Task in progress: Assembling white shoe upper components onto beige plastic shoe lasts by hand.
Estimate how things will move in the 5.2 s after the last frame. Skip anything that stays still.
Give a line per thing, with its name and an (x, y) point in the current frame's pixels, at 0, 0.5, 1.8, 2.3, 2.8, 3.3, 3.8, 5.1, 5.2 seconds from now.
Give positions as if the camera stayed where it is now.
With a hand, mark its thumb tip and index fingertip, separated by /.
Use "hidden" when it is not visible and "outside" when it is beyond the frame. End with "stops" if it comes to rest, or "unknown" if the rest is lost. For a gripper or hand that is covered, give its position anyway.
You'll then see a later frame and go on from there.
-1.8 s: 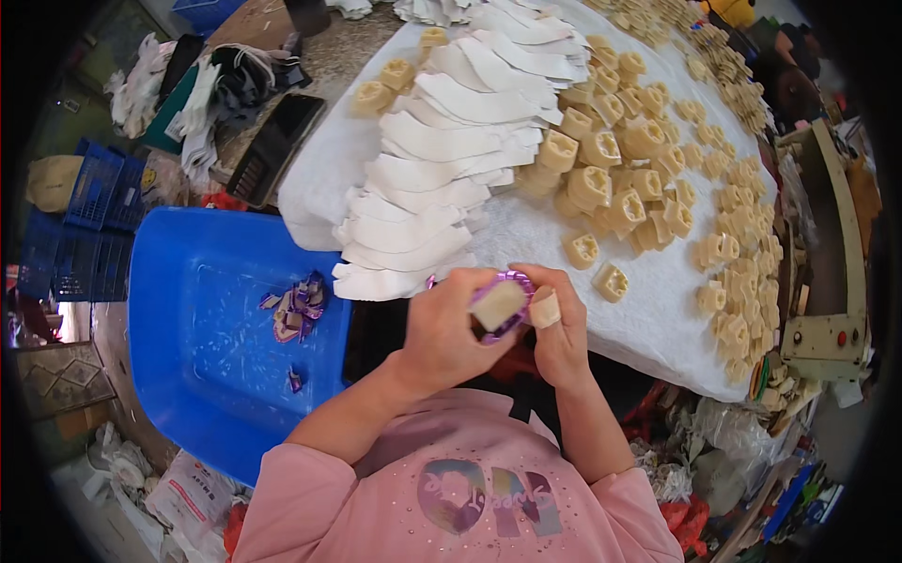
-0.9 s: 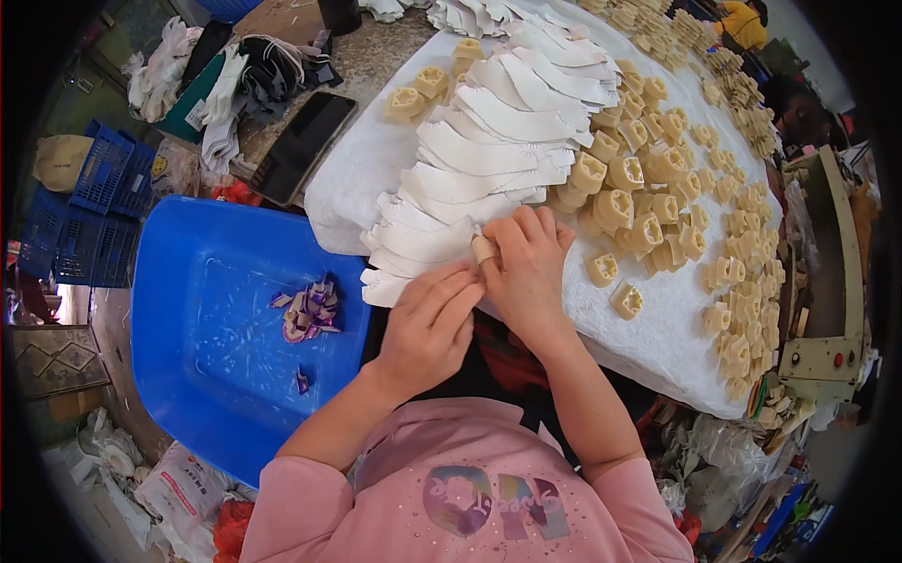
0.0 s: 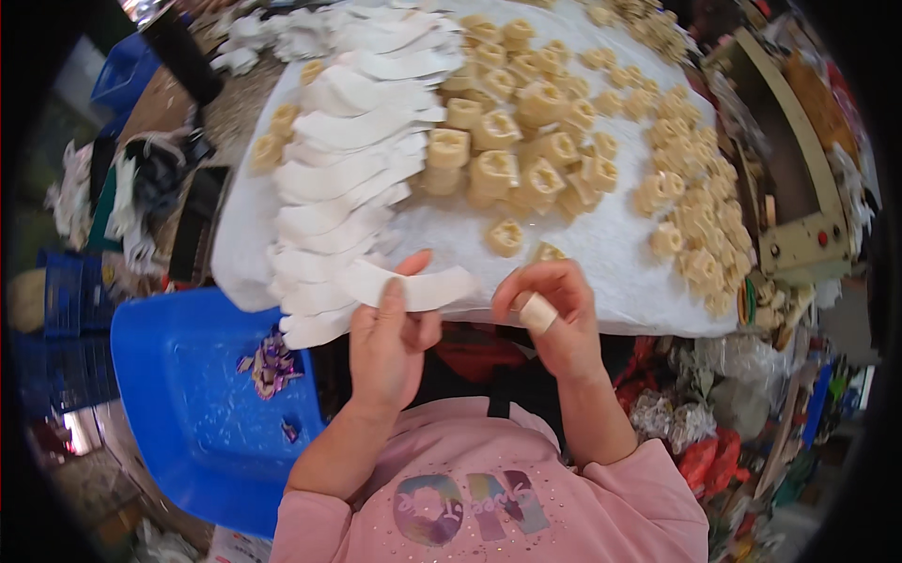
beige plastic heel block: (548, 256) (575, 258) (483, 308) (479, 306) (490, 312) (491, 342) (475, 322) (501, 337) (490, 323)
curved white and purple cover strip: (406, 290) (442, 286) (440, 302) (465, 304) (482, 313) (465, 348) (503, 297) (495, 341) (469, 315)
left hand: (396, 284)/(425, 259) (438, 283)/(455, 254) (449, 304)/(472, 285) (456, 315)/(460, 297) (470, 319)/(477, 303) (492, 336)/(483, 337) (468, 330)/(470, 332) (485, 339)/(486, 334) (482, 327)/(478, 310)
right hand: (518, 299)/(522, 276) (589, 273)/(590, 246) (487, 312)/(500, 298) (507, 328)/(497, 317) (494, 325)/(497, 312) (486, 349)/(486, 336) (526, 314)/(510, 295) (487, 321)/(476, 293) (519, 292)/(498, 267)

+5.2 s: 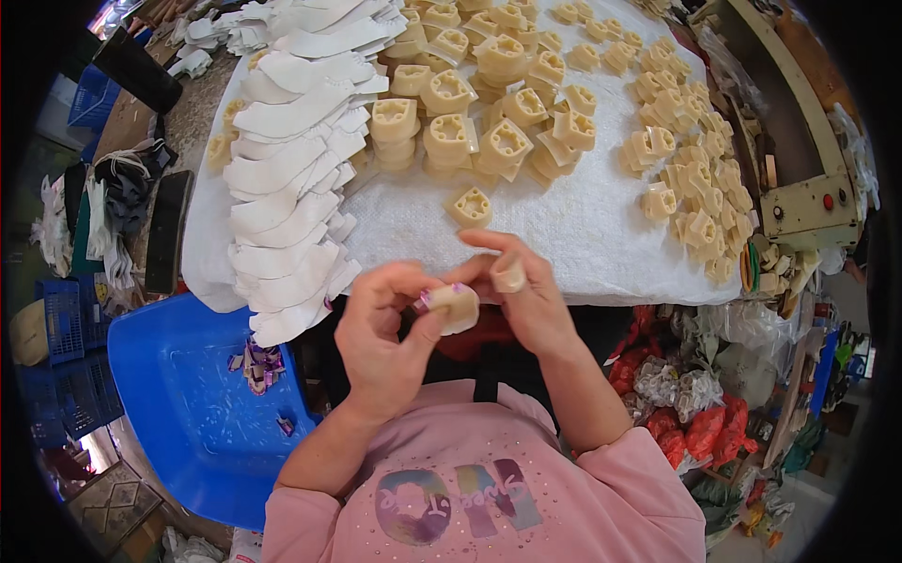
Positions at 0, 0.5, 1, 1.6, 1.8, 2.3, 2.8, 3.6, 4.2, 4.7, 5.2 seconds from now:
beige plastic heel block: (452, 307) (447, 303) (464, 306) (442, 323) (470, 339) (448, 320) (444, 308) (439, 303) (459, 326) (452, 322) (411, 323)
curved white and purple cover strip: (427, 300) (426, 298) (439, 316) (436, 298) (451, 332) (440, 299) (435, 286) (439, 294) (448, 342) (463, 339) (439, 333)
left hand: (444, 312)/(435, 294) (449, 303)/(439, 288) (448, 340)/(452, 328) (429, 310)/(430, 254) (435, 341)/(440, 251) (420, 305)/(431, 254) (433, 318)/(429, 246) (454, 330)/(412, 233) (449, 335)/(459, 285) (477, 319)/(446, 293) (460, 310)/(419, 290)
right hand: (484, 270)/(459, 243) (462, 305)/(461, 283) (466, 330)/(456, 259) (468, 312)/(448, 281) (444, 296)/(434, 305) (457, 315)/(422, 280) (468, 308)/(419, 274) (435, 308)/(448, 283) (467, 289)/(472, 295) (473, 289)/(446, 286) (454, 291)/(440, 266)

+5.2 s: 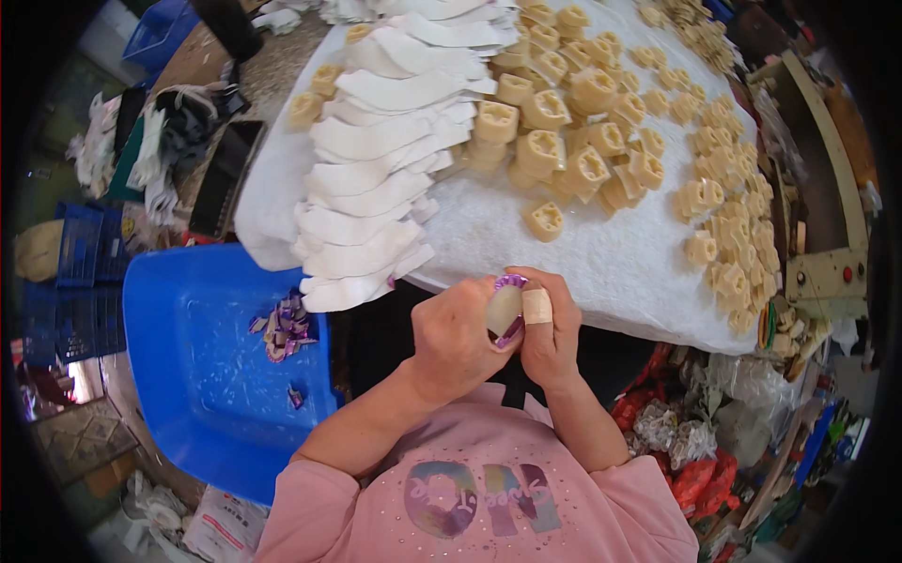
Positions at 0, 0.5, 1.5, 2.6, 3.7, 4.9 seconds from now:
beige plastic heel block: (505, 310) (289, 315) (251, 328) hidden hidden hidden
beige plastic heel block: (544, 220) (544, 220) (544, 220) (544, 220) (555, 306) (521, 287)
curved white and purple cover strip: (509, 328) (302, 316) (272, 326) hidden hidden hidden
curved white and purple cover strip: hidden hidden (380, 264) (460, 255) (488, 268) (505, 285)
left hand: (520, 312)/(494, 285) (307, 309)/(275, 296) (378, 281)/(339, 206) (430, 249)/(458, 229) (481, 286)/(516, 260) (493, 293)/(501, 277)
right hand: (524, 293)/(512, 268) (453, 261)/(448, 233) (412, 289)/(413, 266) (573, 256)/(572, 242) (548, 312)/(590, 294) (547, 319)/(547, 303)

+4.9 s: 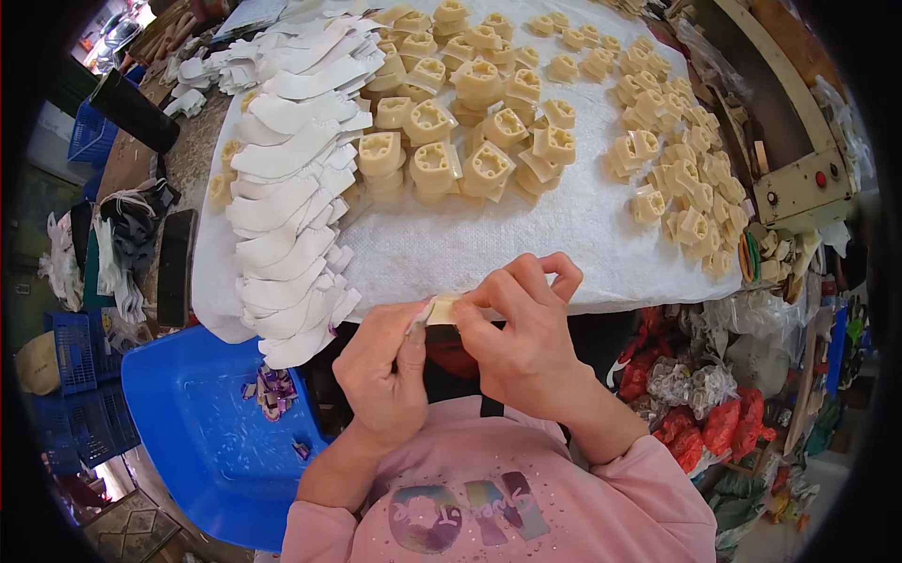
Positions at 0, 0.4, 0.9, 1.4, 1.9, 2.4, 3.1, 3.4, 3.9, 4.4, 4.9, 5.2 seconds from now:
beige plastic heel block: (445, 308) (454, 310) (460, 344) (439, 327) (475, 331) (469, 363) (459, 325) (463, 332) (477, 339) (456, 345) (455, 354) (453, 343)
curved white and purple cover strip: (424, 312) (437, 316) (432, 350) (467, 291) (455, 319) (453, 358) (435, 329) (445, 331) (455, 344) (449, 325) (443, 347) (444, 331)
left hand: (414, 324)/(421, 304) (431, 328)/(428, 301) (465, 337)/(450, 337) (433, 339)/(428, 342) (463, 351)/(462, 346) (456, 362)/(445, 370) (455, 331)/(445, 318) (463, 337)/(454, 328) (463, 364)/(471, 355) (441, 338)/(441, 283) (452, 360)/(447, 291) (443, 334)/(433, 280)
right hand: (480, 332)/(467, 321) (472, 323)/(465, 313) (466, 350)/(457, 337) (488, 327)/(477, 308) (509, 327)/(481, 314) (482, 359)/(462, 316) (465, 326)/(460, 309) (466, 331)/(468, 317) (485, 355)/(467, 294) (461, 356)/(459, 311) (444, 348)/(428, 336) (462, 348)/(434, 311)

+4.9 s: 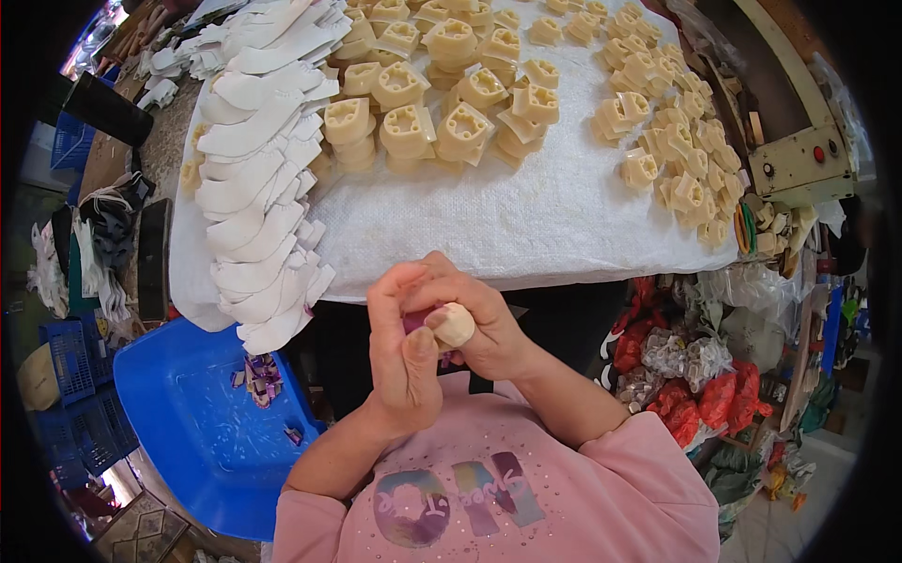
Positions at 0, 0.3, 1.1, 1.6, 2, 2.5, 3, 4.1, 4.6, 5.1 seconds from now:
beige plastic heel block: (431, 329) (427, 318) (434, 290) (433, 301) (434, 307) (417, 298) (262, 339) (211, 393) hidden hidden
curved white and purple cover strip: (416, 322) (416, 305) (445, 287) (432, 324) (449, 323) (428, 318) (275, 338) (216, 386) hidden hidden
curved white and purple cover strip: hidden hidden hidden hidden hidden hidden hidden (234, 194) (220, 201) (218, 208)
left hand: (426, 337)/(422, 263) (417, 309)/(406, 251) (463, 326)/(408, 238) (439, 317)/(435, 268) (464, 307)/(424, 281) (444, 288)/(410, 279) (295, 328)/(248, 323) (299, 272)/(287, 241) (274, 258)/(262, 240) (250, 260)/(242, 248)
right hand: (422, 324)/(405, 311) (439, 323)/(408, 284) (446, 297)/(444, 264) (444, 282)/(437, 275) (461, 281)/(430, 269) (445, 280)/(421, 259) (389, 269)/(369, 242) (290, 171)/(260, 163) (261, 185)/(253, 182) (250, 191)/(233, 192)

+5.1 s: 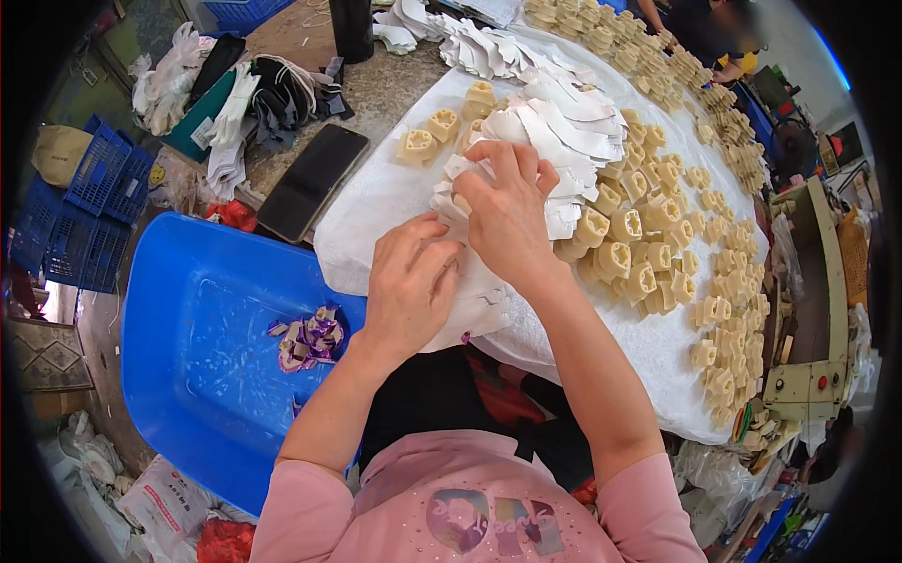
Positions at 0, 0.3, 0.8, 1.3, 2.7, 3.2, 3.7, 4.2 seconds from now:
curved white and purple cover strip: (451, 201) (461, 208) (668, 273) (579, 332) (593, 315) (641, 337) (645, 342) (602, 327)
beige plastic heel block: hidden hidden hidden hidden (653, 316) (665, 292) (699, 323) (634, 340)
beige plastic heel block: hidden hidden hidden hidden (641, 327) (652, 301) (685, 327) (621, 352)
beige plastic heel block: hidden hidden hidden hidden (637, 343) (644, 309) stops
left hand: (446, 264)/(454, 252) (437, 242)/(448, 196) (487, 255)/(497, 196) (573, 339)/(589, 323) (581, 314)/(595, 297) (633, 337)/(645, 324) (645, 349)/(652, 331) (589, 325)/(603, 319)
right hand: (477, 209)/(467, 198) (494, 223)/(480, 217) (684, 277)/(695, 272) (661, 317)/(676, 295) (632, 335)/(654, 322) (651, 321)/(674, 294) (680, 332)/(708, 325) (617, 371)/(630, 347)

